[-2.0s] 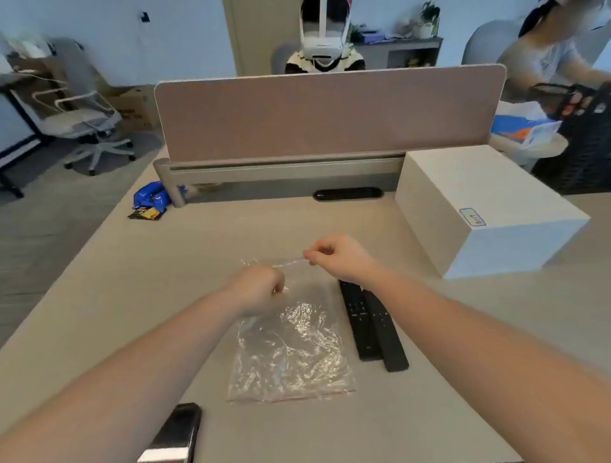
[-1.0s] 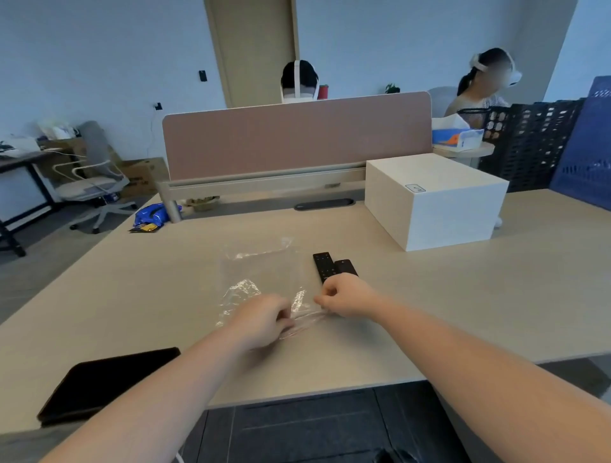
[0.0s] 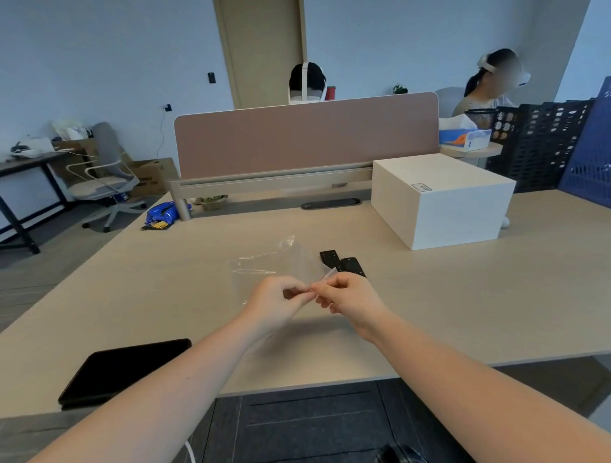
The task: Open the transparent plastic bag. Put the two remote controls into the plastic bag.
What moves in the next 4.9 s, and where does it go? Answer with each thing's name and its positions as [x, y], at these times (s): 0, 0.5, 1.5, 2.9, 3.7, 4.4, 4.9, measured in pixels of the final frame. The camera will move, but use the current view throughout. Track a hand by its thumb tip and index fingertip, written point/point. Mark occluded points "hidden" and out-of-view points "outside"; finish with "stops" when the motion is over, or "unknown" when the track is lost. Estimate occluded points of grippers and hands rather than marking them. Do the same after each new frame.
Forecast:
transparent plastic zip bag: [274, 268] [276, 268] [298, 277] [288, 284] [298, 266] [287, 275] [290, 273]
black remote control: [330, 260] [330, 260] [330, 260] [321, 228] [299, 274] [277, 265] [271, 259]
left hand: [316, 295]/[315, 296] [302, 289]/[298, 298] [260, 264]/[262, 263] [258, 263]/[259, 272] [286, 253]/[287, 257] [285, 270]/[285, 276] [288, 286]/[288, 276]
right hand: [311, 286]/[313, 293] [308, 286]/[313, 293] [346, 285]/[346, 279] [342, 241]/[347, 228] [301, 285]/[315, 280] [301, 300]/[293, 293] [341, 272]/[334, 263]

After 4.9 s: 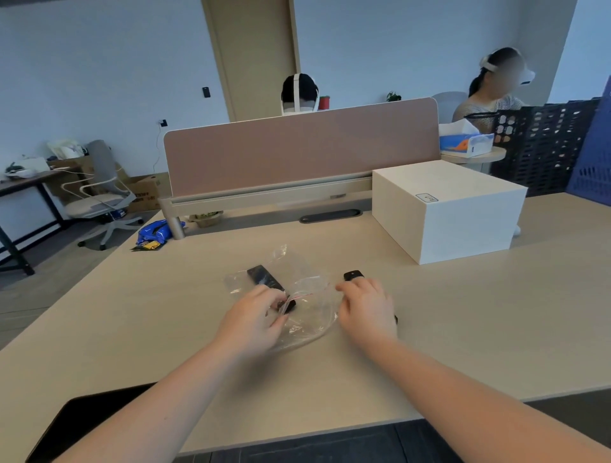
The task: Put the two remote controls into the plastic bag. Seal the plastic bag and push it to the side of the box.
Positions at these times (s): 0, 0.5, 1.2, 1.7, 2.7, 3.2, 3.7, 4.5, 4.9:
transparent plastic zip bag: [289, 299] [293, 298] [288, 300] [286, 298] [284, 296] [280, 294] [278, 293] [275, 295] [270, 289]
black remote control: [359, 280] [358, 277] [317, 305] [302, 305] [283, 286] stops
left hand: [287, 314]/[287, 303] [279, 289]/[283, 295] [281, 285]/[285, 288] [279, 289]/[282, 290] [294, 315]/[289, 298] [263, 322]/[280, 300] [232, 336]/[238, 334] [245, 330]/[243, 338] [247, 326]/[245, 335]
right hand: [345, 295]/[336, 285] [368, 290]/[366, 278] [325, 319]/[331, 310] [319, 327]/[312, 310] [337, 307]/[324, 296] [344, 295]/[333, 291] [349, 326]/[351, 311] [321, 335]/[309, 284] [271, 332]/[281, 332]

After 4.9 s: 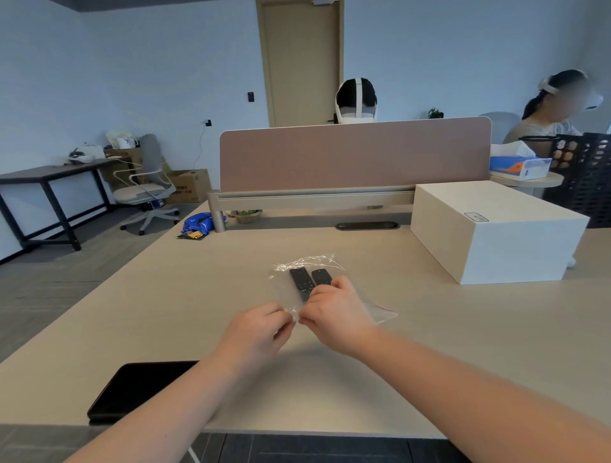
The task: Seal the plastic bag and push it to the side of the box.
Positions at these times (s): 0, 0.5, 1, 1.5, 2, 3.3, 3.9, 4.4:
transparent plastic zip bag: [313, 288] [313, 289] [312, 290] [315, 291] [324, 296] [363, 278] [392, 250] [392, 254]
left hand: [290, 320]/[286, 328] [292, 318]/[291, 324] [288, 319]/[288, 326] [287, 317]/[282, 326] [285, 327]/[276, 335] [361, 298]/[344, 269] [395, 267]/[382, 246] [385, 267]/[363, 248]
right hand: [310, 330]/[320, 331] [295, 308]/[296, 311] [302, 318]/[307, 325] [372, 321]/[369, 323] [430, 333]/[422, 337] [405, 277]/[397, 261] [432, 251]/[426, 241] [432, 264]/[428, 262]

